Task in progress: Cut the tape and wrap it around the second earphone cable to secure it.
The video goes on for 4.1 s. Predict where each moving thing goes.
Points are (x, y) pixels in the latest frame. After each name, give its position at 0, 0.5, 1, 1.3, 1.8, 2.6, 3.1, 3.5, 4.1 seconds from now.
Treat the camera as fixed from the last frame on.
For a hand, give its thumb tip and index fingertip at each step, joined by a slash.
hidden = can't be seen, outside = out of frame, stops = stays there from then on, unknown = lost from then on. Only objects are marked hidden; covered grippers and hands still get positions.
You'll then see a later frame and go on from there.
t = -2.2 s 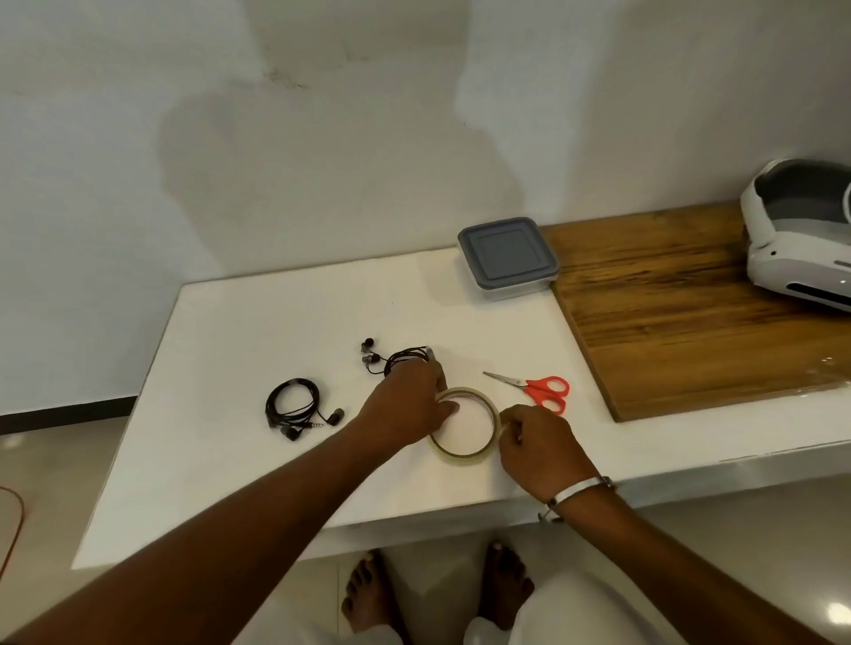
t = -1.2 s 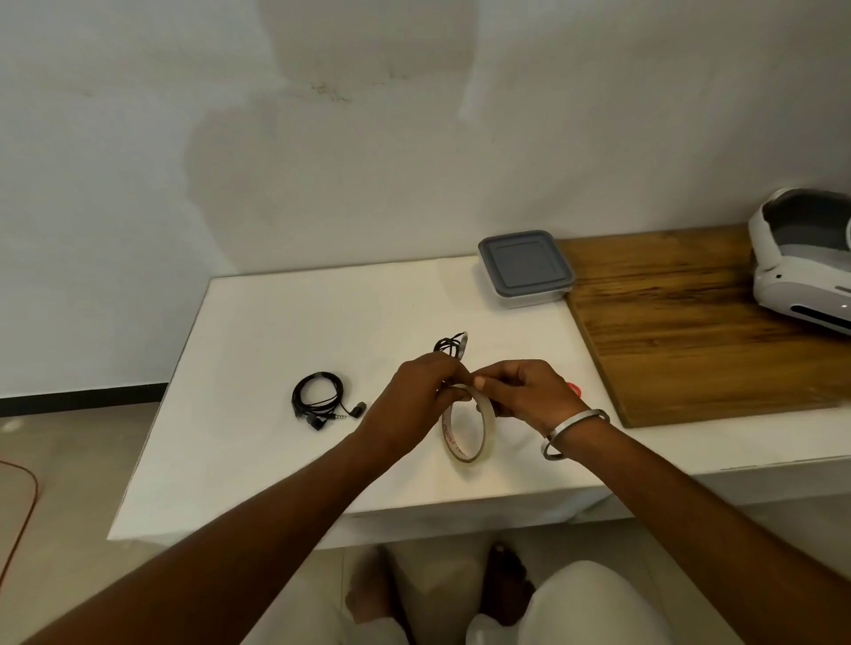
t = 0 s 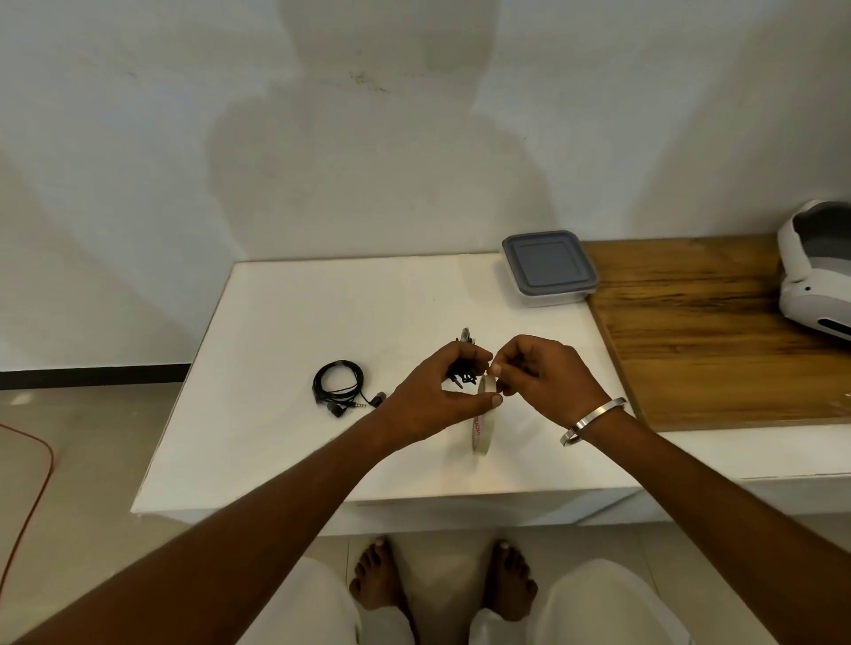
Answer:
roll of clear tape: (484, 414) (486, 428) (480, 425) (474, 431) (475, 437) (465, 434) (474, 424) (459, 428) (489, 431)
coiled black earphones: (463, 360) (464, 360) (451, 362) (456, 364) (452, 369) (439, 352) (460, 344) (454, 325) (441, 334)
left hand: (500, 403)/(491, 359) (510, 429)/(491, 353) (505, 420)/(480, 354) (503, 435)/(483, 352) (506, 429)/(481, 356) (486, 391)/(467, 356) (512, 422)/(489, 336) (505, 410)/(489, 326) (515, 404)/(477, 329)
right hand: (496, 366)/(496, 365) (498, 368)/(496, 369) (505, 365)/(504, 368) (503, 365)/(501, 370) (505, 366)/(502, 368) (508, 353)/(506, 354) (506, 348)/(504, 349) (502, 353)/(500, 351) (505, 346)/(503, 347)

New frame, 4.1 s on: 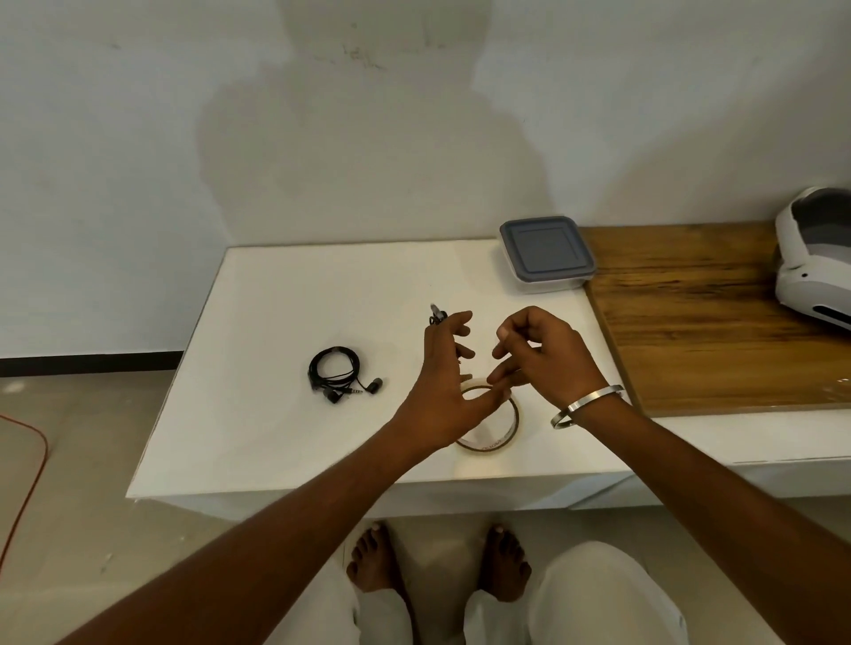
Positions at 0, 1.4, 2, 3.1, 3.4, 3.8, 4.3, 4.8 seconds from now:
roll of clear tape: (485, 416) (476, 401) (492, 417) (515, 413) (510, 407) (506, 399) (504, 405) (505, 407)
red-handled scissors: (584, 378) (584, 378) (584, 378) (584, 378) (584, 378) (584, 378) (584, 378) (564, 380)
coiled black earphones: (437, 319) (422, 298) hidden (449, 327) stops
left hand: (512, 389)/(474, 314) (467, 340)/(435, 271) (447, 340)/(472, 303) (498, 369)/(518, 365) (499, 357)/(509, 345) (518, 375)/(513, 332) (515, 390)/(511, 335) (521, 395)/(515, 336)
right hand: (502, 331)/(500, 332) (488, 381)/(484, 373) (507, 397)/(498, 393) (521, 391)/(517, 385) (511, 387)/(513, 373) (493, 399)/(501, 389) (539, 381)/(536, 385) (567, 386)/(582, 374)

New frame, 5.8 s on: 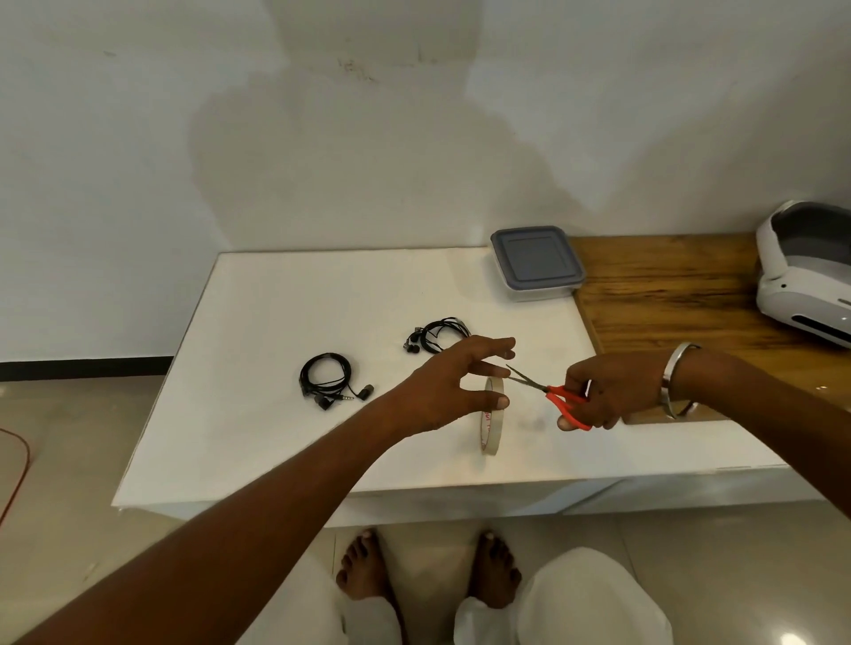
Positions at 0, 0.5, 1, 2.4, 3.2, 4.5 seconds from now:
roll of clear tape: (492, 415) (490, 419) (490, 423) (490, 425) (527, 434) (529, 435)
red-handled scissors: (553, 394) (540, 384) (538, 377) (559, 387) stops
left hand: (505, 405)/(513, 341) (501, 410)/(511, 348) (503, 417)/(511, 336) (486, 386)/(454, 357) (444, 383)/(455, 337) (460, 375)/(463, 356)
right hand: (556, 422)/(569, 409) (549, 404)/(558, 389) (552, 391)/(562, 380) (498, 396)/(486, 385) (504, 413)/(484, 391) (473, 358)/(468, 359)

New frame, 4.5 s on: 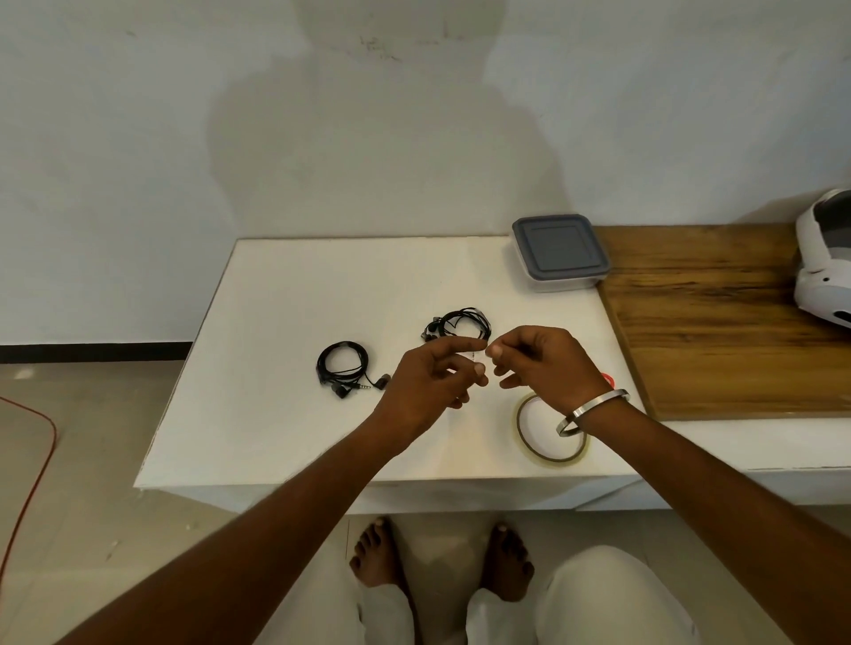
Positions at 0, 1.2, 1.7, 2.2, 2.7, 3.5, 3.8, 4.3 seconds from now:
coiled black earphones: (459, 326) (470, 320) (473, 340) (465, 341) (468, 342) (470, 338) (471, 346) (474, 357)
small piece of clear tape: (480, 354) (540, 353) (481, 324) hidden hidden hidden hidden hidden
left hand: (482, 366)/(484, 347) (458, 337)/(467, 324) (470, 324)/(473, 331) (460, 335)/(469, 339) (461, 342)/(478, 341) (456, 334)/(472, 344) (463, 340)/(481, 340) (474, 352)/(485, 350)
right hand: (494, 349)/(489, 350) (540, 348)/(543, 350) (487, 320)/(489, 332) (468, 319)/(466, 333) (465, 327)/(466, 339) (476, 342)/(472, 348) (472, 345)/(466, 343) (472, 361)/(466, 354)

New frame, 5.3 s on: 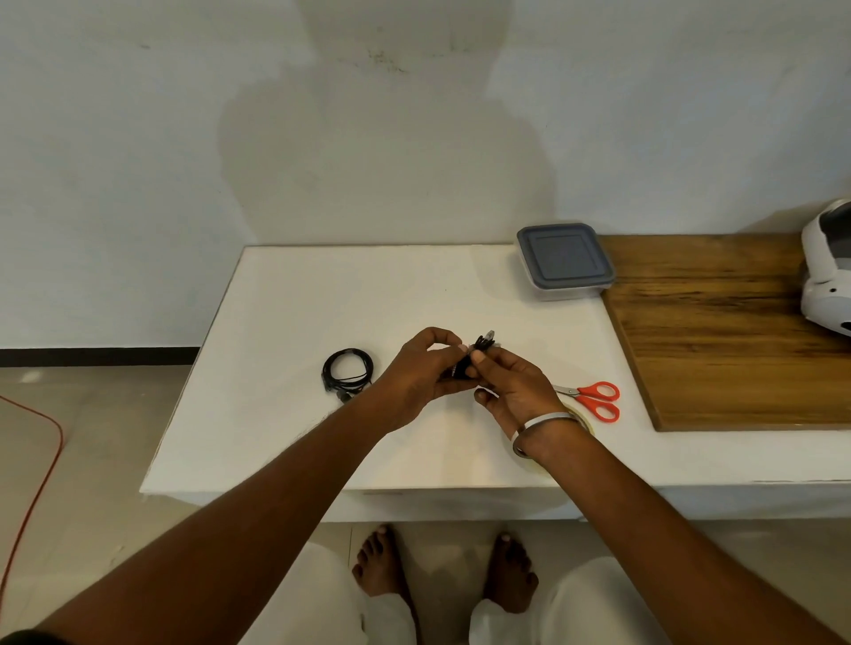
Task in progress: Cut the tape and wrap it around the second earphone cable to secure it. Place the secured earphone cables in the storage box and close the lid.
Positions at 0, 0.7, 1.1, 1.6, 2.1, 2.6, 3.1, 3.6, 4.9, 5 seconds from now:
coiled black earphones: (472, 358) (471, 351) (468, 365) (449, 367) (418, 356) (414, 366) stops
grey square lid: (565, 257) (565, 257) (565, 257) (565, 257) (565, 257) (565, 257) (561, 249) (538, 265) (453, 326) (451, 325)
clear plastic storage box: (564, 279) (564, 279) (564, 279) (564, 279) (564, 279) (564, 279) (561, 274) (537, 288) (446, 335) (446, 335)
left hand: (465, 348)/(464, 349) (460, 354)/(465, 354) (447, 347)/(462, 355) (438, 349)/(440, 360) (398, 339)/(391, 339) (455, 292)/(443, 281) (533, 262)/(514, 264) (479, 281)/(474, 290) (382, 356)/(396, 347) (383, 355)/(396, 347)
right hand: (473, 354)/(467, 348) (474, 349)/(471, 350) (459, 349)/(460, 329) (455, 351)/(450, 340) (438, 333)/(442, 339) (527, 296)/(528, 286) (606, 263)/(623, 261) (578, 287)/(575, 290) (500, 332)/(503, 335) (500, 329)/(506, 327)

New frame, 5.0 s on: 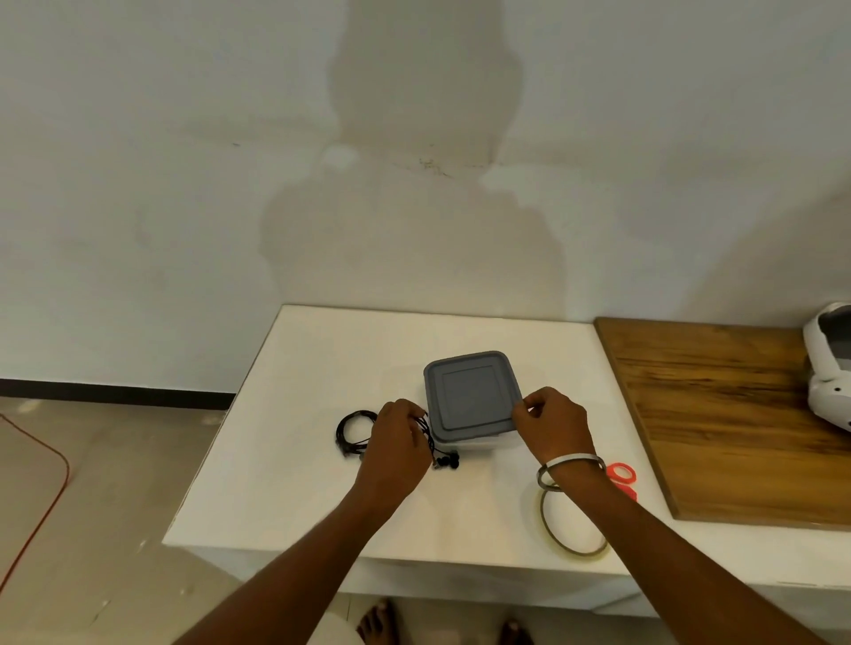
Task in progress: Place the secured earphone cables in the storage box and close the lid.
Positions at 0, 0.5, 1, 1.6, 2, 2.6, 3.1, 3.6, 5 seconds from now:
coiled black earphones: (433, 444) (433, 444) (433, 444) (433, 444) (433, 444) (413, 433) (439, 363) (480, 380) (480, 421)
coiled black earphones: (358, 434) (358, 434) (358, 434) (358, 434) (358, 434) (366, 446) (353, 429) (381, 365) (483, 411)
grey square lid: (473, 395) (531, 348) (563, 368) (564, 389) stops
left hand: (409, 421)/(421, 414) (427, 421)/(432, 411) (444, 410)/(429, 415) (436, 396)/(430, 406) (346, 409)/(340, 397) (341, 429)/(341, 432) (337, 402)/(339, 406) (366, 342)/(372, 346) (464, 391)/(465, 389)
right hand: (522, 403)/(526, 401) (583, 355)/(582, 355) (592, 394)/(599, 388) (592, 424)/(590, 417) (438, 388)/(433, 376) (412, 410)/(420, 400) (449, 334)/(450, 338) (490, 356)/(489, 364) (595, 409)/(597, 400)

